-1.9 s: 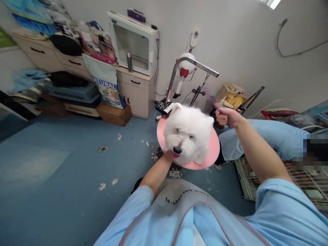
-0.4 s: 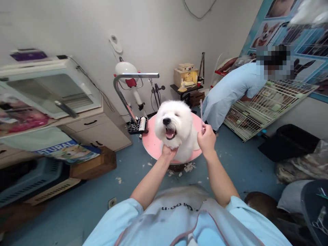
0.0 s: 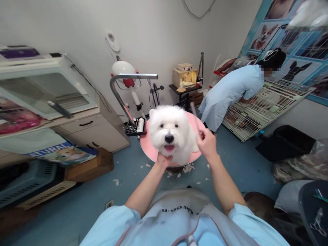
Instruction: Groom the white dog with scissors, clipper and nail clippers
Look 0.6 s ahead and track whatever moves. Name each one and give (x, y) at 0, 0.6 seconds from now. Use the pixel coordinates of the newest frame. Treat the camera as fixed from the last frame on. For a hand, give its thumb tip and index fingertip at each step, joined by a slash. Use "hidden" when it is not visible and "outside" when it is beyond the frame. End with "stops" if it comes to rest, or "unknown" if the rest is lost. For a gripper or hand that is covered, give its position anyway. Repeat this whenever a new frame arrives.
purple grooming comb: (195, 118) (196, 125)
left hand: (164, 140)/(167, 138) (156, 133)/(163, 131)

